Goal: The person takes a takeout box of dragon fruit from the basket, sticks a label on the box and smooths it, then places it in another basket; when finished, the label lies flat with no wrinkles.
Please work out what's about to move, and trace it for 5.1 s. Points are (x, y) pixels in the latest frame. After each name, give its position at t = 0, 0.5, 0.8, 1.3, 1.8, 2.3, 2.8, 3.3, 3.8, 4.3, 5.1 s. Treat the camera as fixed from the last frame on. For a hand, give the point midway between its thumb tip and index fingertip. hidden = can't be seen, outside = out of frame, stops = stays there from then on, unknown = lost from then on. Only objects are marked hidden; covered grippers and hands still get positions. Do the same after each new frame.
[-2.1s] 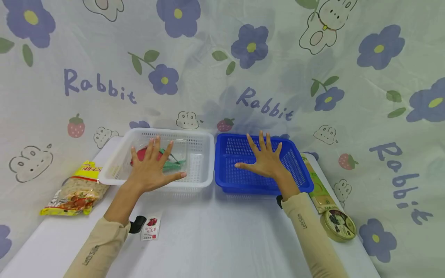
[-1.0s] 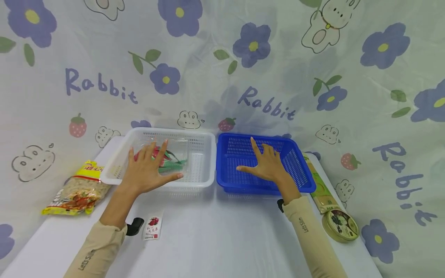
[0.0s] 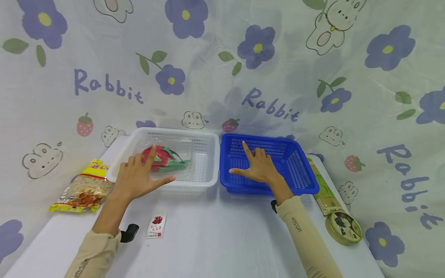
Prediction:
left hand: (156, 163) (144, 167) (134, 169) (122, 171) (115, 172) stops
right hand: (234, 157) (224, 158) (219, 158) (213, 159) (209, 157) (205, 157) (200, 157) (195, 157) (191, 158) (185, 159) (181, 160)

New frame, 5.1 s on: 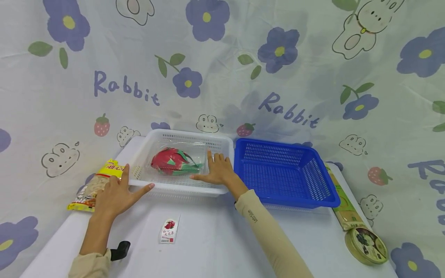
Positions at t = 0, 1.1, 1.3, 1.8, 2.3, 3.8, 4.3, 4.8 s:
right hand: (195, 164) (193, 164) (193, 164) (192, 164) (190, 163) (195, 154) (197, 154) (201, 153)

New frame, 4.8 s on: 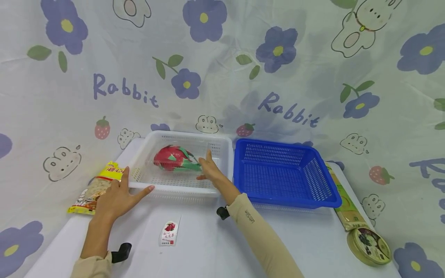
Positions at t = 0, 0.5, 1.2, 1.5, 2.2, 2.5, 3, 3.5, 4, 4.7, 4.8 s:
clear plastic takeout box with dragon fruit: (179, 157) (181, 156) (185, 155) (186, 156) (192, 159) (193, 160) (193, 162) (192, 162) (195, 164) (200, 169) (200, 170)
left hand: (131, 180) (130, 180) (133, 175) (140, 166) (158, 162) (160, 161) (160, 163) (159, 163) (160, 164) (165, 171) (165, 171)
right hand: (200, 154) (204, 153) (212, 152) (213, 153) (220, 155) (221, 156) (220, 159) (217, 166) (218, 167) (226, 175) (226, 175)

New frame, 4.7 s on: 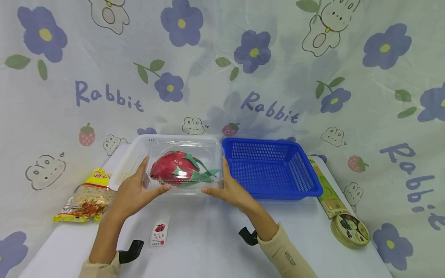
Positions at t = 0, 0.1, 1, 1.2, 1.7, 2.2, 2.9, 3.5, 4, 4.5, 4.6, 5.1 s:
clear plastic takeout box with dragon fruit: (185, 168) (185, 168) (189, 173) (190, 175) (192, 179) (194, 184) (198, 191) (202, 197) (205, 201) (207, 204) (207, 205) (208, 210)
left hand: (150, 172) (150, 172) (154, 179) (155, 180) (157, 185) (159, 189) (164, 196) (168, 202) (171, 208) (173, 212) (173, 213) (174, 217)
right hand: (210, 171) (210, 172) (215, 179) (216, 181) (218, 185) (221, 190) (225, 197) (230, 202) (233, 209) (235, 212) (235, 213) (236, 218)

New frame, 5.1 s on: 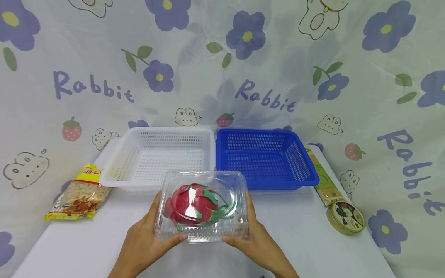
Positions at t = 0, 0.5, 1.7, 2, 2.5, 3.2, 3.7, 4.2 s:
clear plastic takeout box with dragon fruit: (202, 205) (203, 209) (203, 215) (204, 215) (204, 217) stops
left hand: (167, 214) (168, 218) (169, 223) (170, 224) (171, 225) (173, 227) stops
right hand: (232, 213) (233, 218) (232, 222) stops

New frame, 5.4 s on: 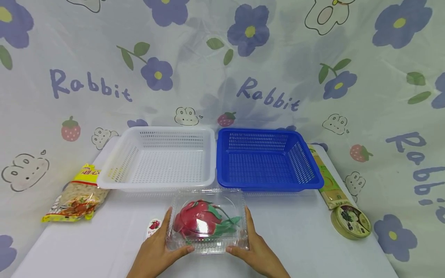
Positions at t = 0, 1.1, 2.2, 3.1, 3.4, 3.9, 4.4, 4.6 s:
white label sticker with red fruit picture: (153, 229) (153, 229) (153, 229) (159, 228) (159, 227) (155, 227) (165, 217) (196, 228)
left hand: (176, 229) (174, 230) (142, 247) (150, 239) (151, 238) (149, 236) (159, 232) (185, 243)
right hand: (234, 227) (233, 229) (238, 232) (239, 233) (240, 234) (243, 231) (220, 231) (199, 239)

